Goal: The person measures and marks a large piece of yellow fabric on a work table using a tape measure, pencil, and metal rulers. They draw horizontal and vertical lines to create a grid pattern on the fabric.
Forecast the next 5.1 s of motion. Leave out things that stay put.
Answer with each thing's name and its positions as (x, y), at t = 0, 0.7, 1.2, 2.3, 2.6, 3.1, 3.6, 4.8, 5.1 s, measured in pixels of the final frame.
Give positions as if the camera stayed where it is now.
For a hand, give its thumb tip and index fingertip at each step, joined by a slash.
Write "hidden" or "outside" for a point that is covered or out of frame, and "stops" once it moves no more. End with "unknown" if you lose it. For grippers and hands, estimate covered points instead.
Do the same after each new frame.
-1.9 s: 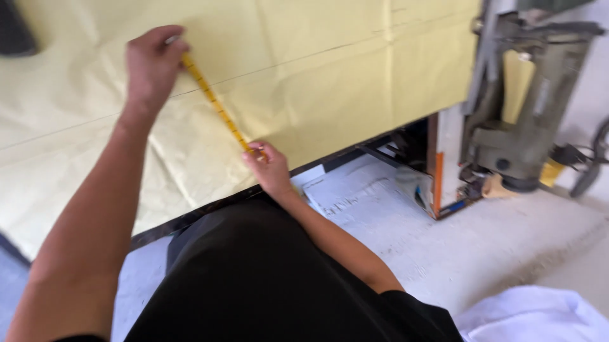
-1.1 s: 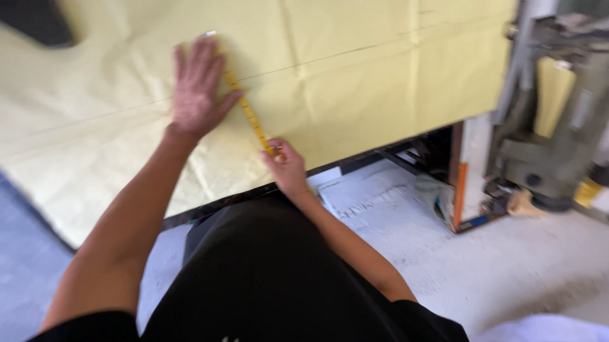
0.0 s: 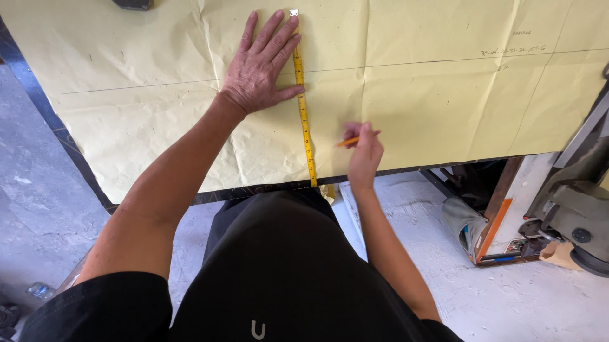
yellow and white tape measure: (304, 119) (302, 112) (301, 111) (305, 131) (302, 101) (258, 138) (168, 137) (133, 133) (129, 129)
orange pencil: (356, 140) (339, 28) (319, 6) (324, 125) (317, 136) hidden hidden (158, 148) (161, 118)
left hand: (309, 89)/(298, 35) (311, 89)/(299, 32) (309, 89)/(299, 32) (308, 116)/(299, 33) (310, 118)/(301, 33) (259, 137)/(204, 58) (158, 129)/(126, 52) (139, 108)/(113, 55) (135, 103)/(108, 52)
right hand: (368, 124)/(344, 127) (331, 26)/(328, 17) (308, 3)/(301, 4) (314, 122)/(311, 121) (315, 127)/(313, 124) (323, 140)/(320, 125) (219, 170)/(210, 156) (147, 149)/(144, 134) (149, 118)/(146, 100)

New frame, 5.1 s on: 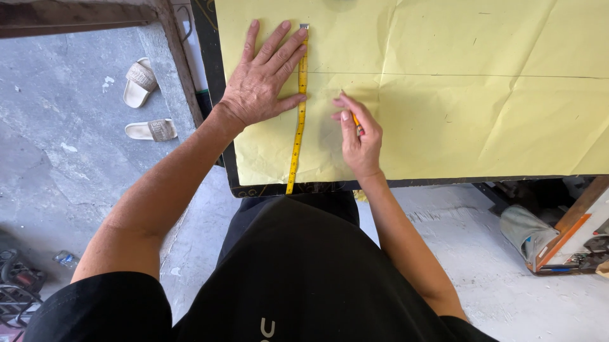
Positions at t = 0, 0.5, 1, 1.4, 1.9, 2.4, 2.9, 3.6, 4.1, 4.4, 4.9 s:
yellow and white tape measure: (301, 122) (300, 119) (299, 118) (298, 121) (301, 125) (299, 133) (299, 133) (300, 159) (421, 203) (458, 226) (456, 209)
orange pencil: (354, 116) (350, 52) (329, 25) (332, 59) (336, 136) (327, 139) (326, 124) (411, 195) (459, 235) (484, 256) (482, 243)
left hand: (311, 96)/(306, 45) (312, 97)/(306, 45) (310, 98)/(305, 44) (307, 101)/(304, 44) (305, 112)/(307, 45) (303, 127)/(302, 47) (302, 126)/(302, 46) (323, 125)/(322, 101) (417, 192)/(406, 188) (441, 203)/(442, 202) (435, 178)/(441, 179)
right hand: (344, 115)/(339, 97) (344, 52)/(340, 36) (321, 20)/(312, 19) (321, 46)/(315, 48) (328, 134)/(322, 127) (317, 133)/(312, 129) (317, 119)/(311, 115) (368, 162)/(356, 166) (434, 215)/(418, 216) (470, 250)/(463, 254) (470, 241)/(464, 238)

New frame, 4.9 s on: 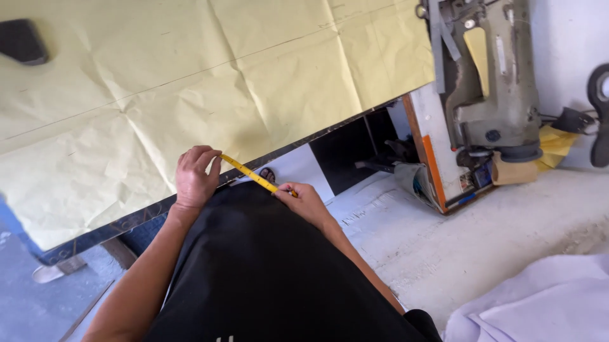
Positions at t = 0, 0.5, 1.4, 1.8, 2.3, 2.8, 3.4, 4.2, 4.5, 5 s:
yellow and white tape measure: (250, 174) (234, 177) (99, 176) (96, 177) (115, 179) (267, 179) (318, 142) (381, 123) (448, 113) (445, 150)
orange pencil: (292, 193) (277, 189) (114, 207) (110, 207) (145, 207) (252, 196) (366, 183) hidden hidden (487, 155)
large L-shaped metal ruler: (437, 48) (437, 48) (437, 48) (437, 48) (437, 48) (437, 48) (437, 48) (437, 48) (437, 48) (443, 14)
left hand: (219, 157)/(219, 155) (190, 170)/(188, 170) (56, 146)/(36, 128) (61, 156)/(32, 126) (67, 152)/(57, 140) (200, 147)/(200, 134) (295, 101)/(288, 77) (370, 70)/(372, 45) (403, 135)/(409, 114) (443, 66)/(427, 75)
right hand: (277, 195)/(275, 195) (260, 195)/(260, 195) (94, 208)/(96, 217) (93, 209)/(92, 220) (126, 212)/(135, 212) (328, 222)/(331, 220) (353, 177)/(352, 185) (436, 150)/(435, 160) (489, 111)/(480, 115) (483, 146)/(482, 147)

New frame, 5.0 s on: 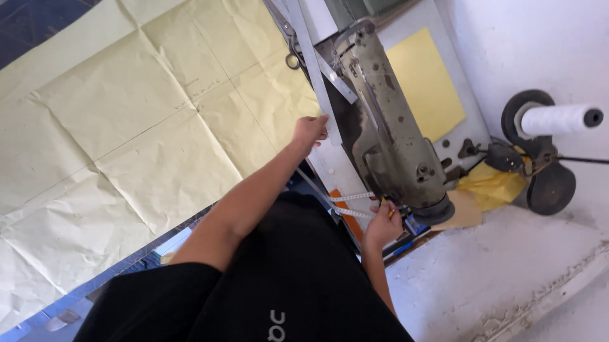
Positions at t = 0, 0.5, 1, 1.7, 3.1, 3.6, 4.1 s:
yellow and white tape measure: (352, 204) (338, 204) stops
orange pencil: (390, 213) (349, 176) (250, 161) hidden (223, 205) (217, 174) (210, 139)
large L-shaped metal ruler: (311, 62) (270, 61) (218, 61) (151, 122) (163, 144) (155, 141) (152, 140)
left hand: (326, 117)/(320, 123) (290, 129)/(291, 137) (247, 188)/(243, 166) (128, 117)/(110, 100) unknown
right hand: (384, 203)/(386, 202) (340, 164)/(339, 158) (237, 149)/(235, 142) (204, 194)/(207, 215) (209, 203)/(216, 215) (219, 195)/(223, 205) (207, 133)/(206, 139)

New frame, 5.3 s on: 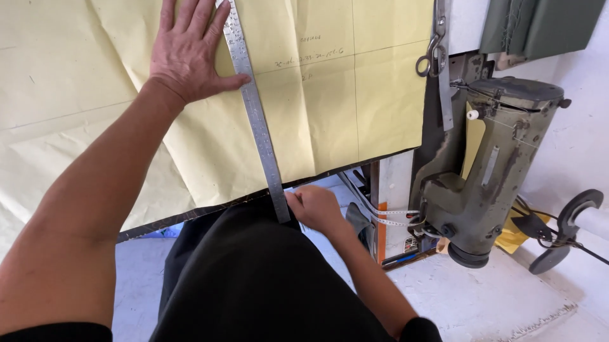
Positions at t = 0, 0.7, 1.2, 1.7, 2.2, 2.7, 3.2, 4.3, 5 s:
left hand: (250, 81)/(227, 3) (250, 74)/(224, 7) (246, 63)/(225, 16) (245, 65)/(227, 18) (240, 59)/(226, 21) (241, 62)/(228, 21) (246, 71)/(233, 22) stops
right hand: (290, 190)/(303, 204) (287, 196)/(288, 215) (287, 205)/(288, 223) (290, 210)/(294, 227) (287, 204)/(291, 223) (288, 208)/(290, 226) (289, 211)/(291, 227) (270, 95)/(266, 71) (326, 160)/(322, 166)

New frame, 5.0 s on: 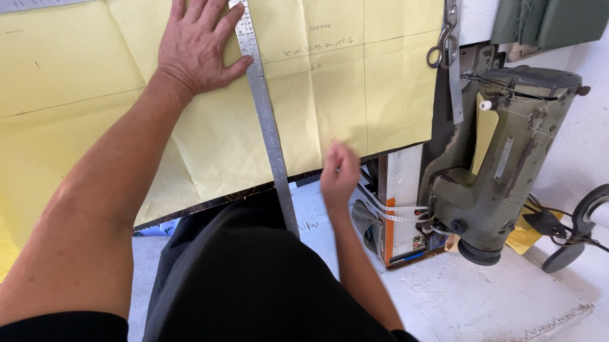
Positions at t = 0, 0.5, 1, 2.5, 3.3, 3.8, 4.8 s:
right hand: (333, 150)/(329, 157) (310, 206)/(312, 202) (315, 209)/(317, 206) (289, 184)/(282, 195) stops

